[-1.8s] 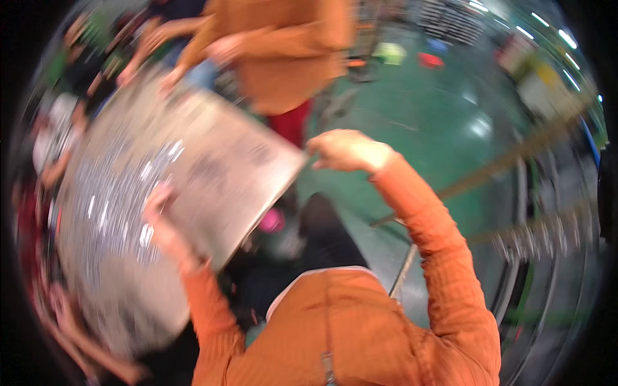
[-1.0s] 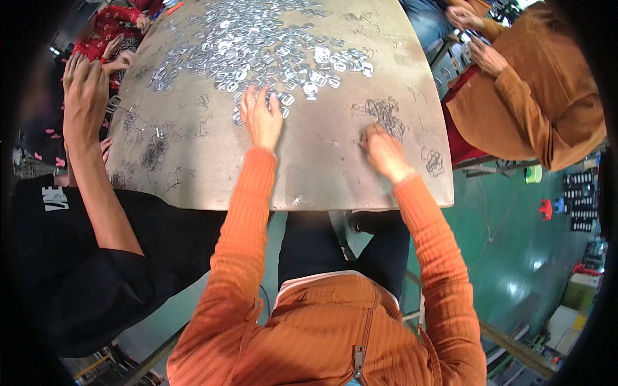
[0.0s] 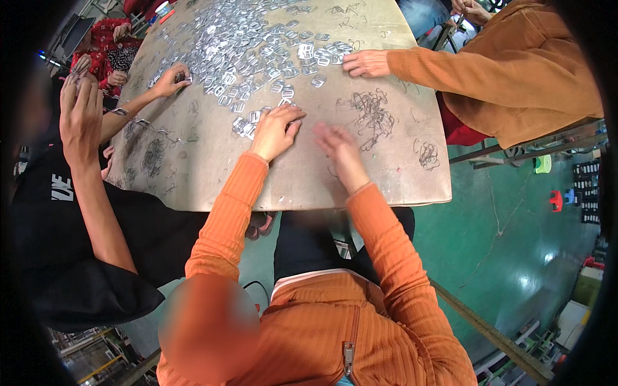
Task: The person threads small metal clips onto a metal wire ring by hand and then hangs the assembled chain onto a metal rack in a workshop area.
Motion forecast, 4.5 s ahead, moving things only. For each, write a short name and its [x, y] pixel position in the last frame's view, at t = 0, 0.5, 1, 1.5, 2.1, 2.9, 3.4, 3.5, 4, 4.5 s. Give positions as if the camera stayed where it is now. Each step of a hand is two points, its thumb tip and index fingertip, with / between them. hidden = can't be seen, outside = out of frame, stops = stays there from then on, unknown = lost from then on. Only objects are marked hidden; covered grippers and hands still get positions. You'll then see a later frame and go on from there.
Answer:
chain of metal buckles and wire hooks: hidden hidden [336, 162] [372, 172] [327, 157] [301, 177] [310, 195] [308, 193] [326, 186] [357, 184]
left hand: [296, 122]/[301, 114] [321, 88]/[315, 80] [329, 161]/[324, 152] [297, 117]/[293, 109] [319, 141]/[318, 134] [290, 180]/[288, 173] [298, 198]/[297, 190] [298, 197]/[297, 188] [319, 192]/[317, 184] [282, 131]/[274, 121]
right hand: [324, 130]/[321, 128] [365, 170]/[364, 166] [349, 163]/[349, 163] [385, 164]/[384, 162] [333, 153]/[334, 152] [368, 135]/[367, 134] [331, 146]/[331, 144] [327, 154]/[326, 153] [334, 180]/[335, 173] [363, 183]/[367, 177]

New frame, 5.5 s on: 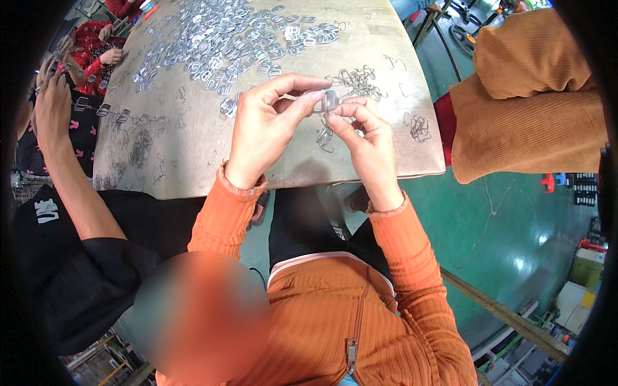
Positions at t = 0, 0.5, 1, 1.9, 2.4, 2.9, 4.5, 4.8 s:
chain of metal buckles and wire hooks: [326, 127] [272, 99] [285, 109] [365, 179] [365, 214] hidden [354, 198] [347, 201]
left hand: [315, 98]/[323, 85] [257, 83]/[261, 70] [272, 103]/[269, 88] [258, 124]/[248, 116] [256, 119]/[251, 114] [273, 130]/[276, 129] [346, 200]/[350, 188] [337, 203]/[339, 192]
right hand: [329, 121]/[329, 116] [332, 111]/[333, 108] [314, 100]/[312, 96] [393, 161]/[396, 156] [383, 212]/[384, 206] [348, 209]/[343, 205] [345, 121]/[347, 119] [362, 162]/[359, 161]

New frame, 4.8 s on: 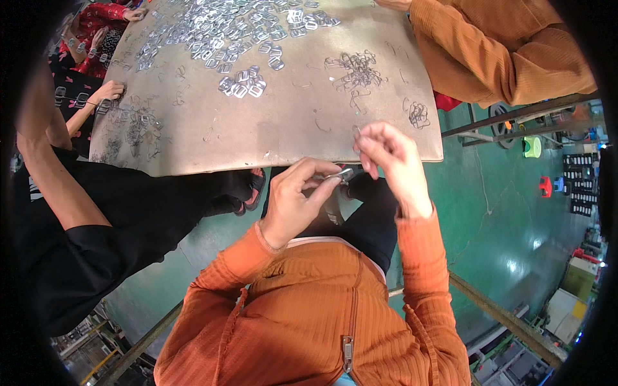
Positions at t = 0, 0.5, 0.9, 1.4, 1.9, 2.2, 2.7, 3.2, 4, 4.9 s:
chain of metal buckles and wire hooks: [343, 179] [343, 176] [334, 179] [344, 177] [353, 164] [355, 174] [353, 176] [350, 166] [346, 169] [349, 173]
left hand: [333, 180]/[335, 169] [338, 177]/[339, 169] [255, 99]/[241, 91] [328, 137]/[332, 125] [339, 163]/[344, 151] [346, 175]/[351, 165] [343, 178]/[347, 167] [342, 172]/[340, 162] [262, 85]/[260, 77] [347, 163]/[344, 152]
right hand: [361, 140]/[357, 139] [356, 166]/[358, 160] [354, 179]/[354, 177] [360, 165]/[363, 154] [371, 159]/[373, 147] [365, 104]/[368, 106] [373, 109]/[371, 111] [363, 165]/[365, 162] [359, 174]/[364, 168] [356, 178]/[360, 173]

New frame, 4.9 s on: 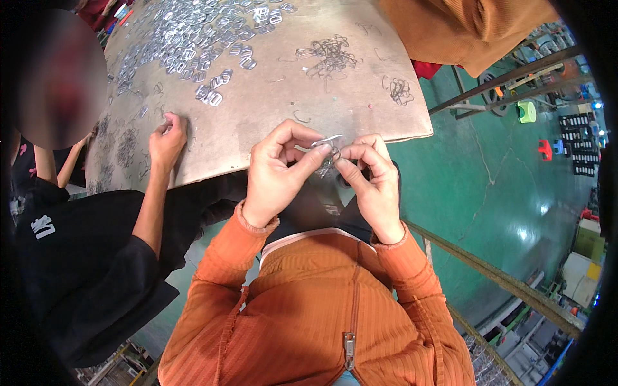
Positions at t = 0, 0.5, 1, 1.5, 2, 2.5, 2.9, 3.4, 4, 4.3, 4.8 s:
chain of metal buckles and wire hooks: [328, 160] [325, 168] [331, 165] [331, 165] [328, 168] [326, 163] [334, 165] [340, 168] [329, 160] [334, 164] [326, 171]
left hand: [324, 150]/[319, 139] [333, 172]/[329, 163] [333, 172]/[328, 165] [332, 171]/[327, 160] [206, 95]/[203, 89] [312, 149]/[314, 131] [318, 170]/[324, 154] [326, 174]/[332, 158] [321, 169]/[318, 159] [326, 175]/[324, 162] [219, 89]/[209, 94]
right hand: [337, 164]/[341, 158] [342, 80]/[344, 77] [349, 96]/[346, 94] [352, 153]/[355, 148] [355, 162]/[361, 157] [338, 168]/[344, 162] [352, 160]/[350, 152] [333, 89]/[333, 85] [340, 160]/[343, 155] [341, 161]/[345, 154] [342, 172]/[349, 165]

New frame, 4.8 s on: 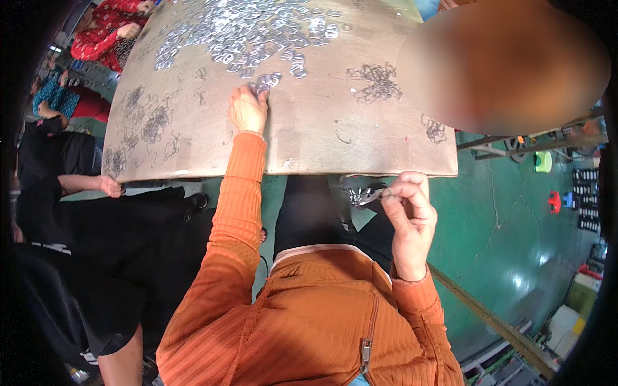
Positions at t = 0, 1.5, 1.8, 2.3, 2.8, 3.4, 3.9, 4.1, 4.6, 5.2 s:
chain of metal buckles and wire hooks: [365, 196] [371, 196] [370, 192] [370, 186] [374, 186] [365, 201] [370, 203] [378, 201] [379, 194] [370, 195]
left hand: [263, 90]/[252, 93] [362, 198]/[370, 189] [359, 193]/[367, 182] [360, 188]/[362, 180] [367, 188]/[365, 180] [277, 83]/[273, 78] [295, 83]/[290, 77] [369, 167]/[369, 158] [371, 196]/[373, 187] [356, 197]/[361, 186]
right hand: [379, 200]/[387, 195] [381, 117]/[382, 113] [401, 110]/[400, 108] [403, 127]/[403, 126] [400, 180]/[402, 176] [387, 208]/[393, 205] [387, 213]/[389, 209] [388, 206]/[391, 201] [396, 177]/[395, 172] [396, 186]/[394, 184]

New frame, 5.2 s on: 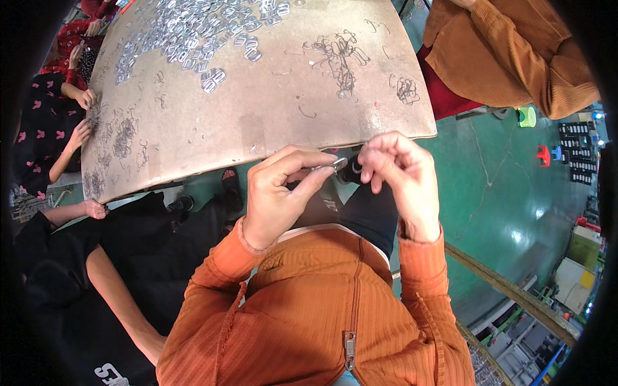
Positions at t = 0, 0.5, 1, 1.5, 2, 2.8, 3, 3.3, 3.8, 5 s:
chain of metal buckles and wire hooks: [338, 167] [331, 166] [331, 167] [329, 167] [333, 161] [344, 166] [349, 161] [363, 156] [557, 226] [503, 378]
left hand: [323, 172]/[327, 159] [280, 120]/[281, 113] [213, 69]/[209, 66] [301, 132]/[299, 118] [319, 165]/[316, 148] [329, 168]/[327, 153] [334, 163]/[332, 149] [345, 162]/[343, 150] [331, 120]/[348, 105] [387, 80]/[399, 72]
right hand: [365, 153]/[363, 151] [361, 162]/[365, 162] [359, 166]/[359, 166] [346, 167]/[356, 149] [357, 159]/[357, 132] [363, 108]/[359, 108] [382, 139]/[381, 136] [378, 164]/[385, 158] [583, 229]/[585, 219] unknown

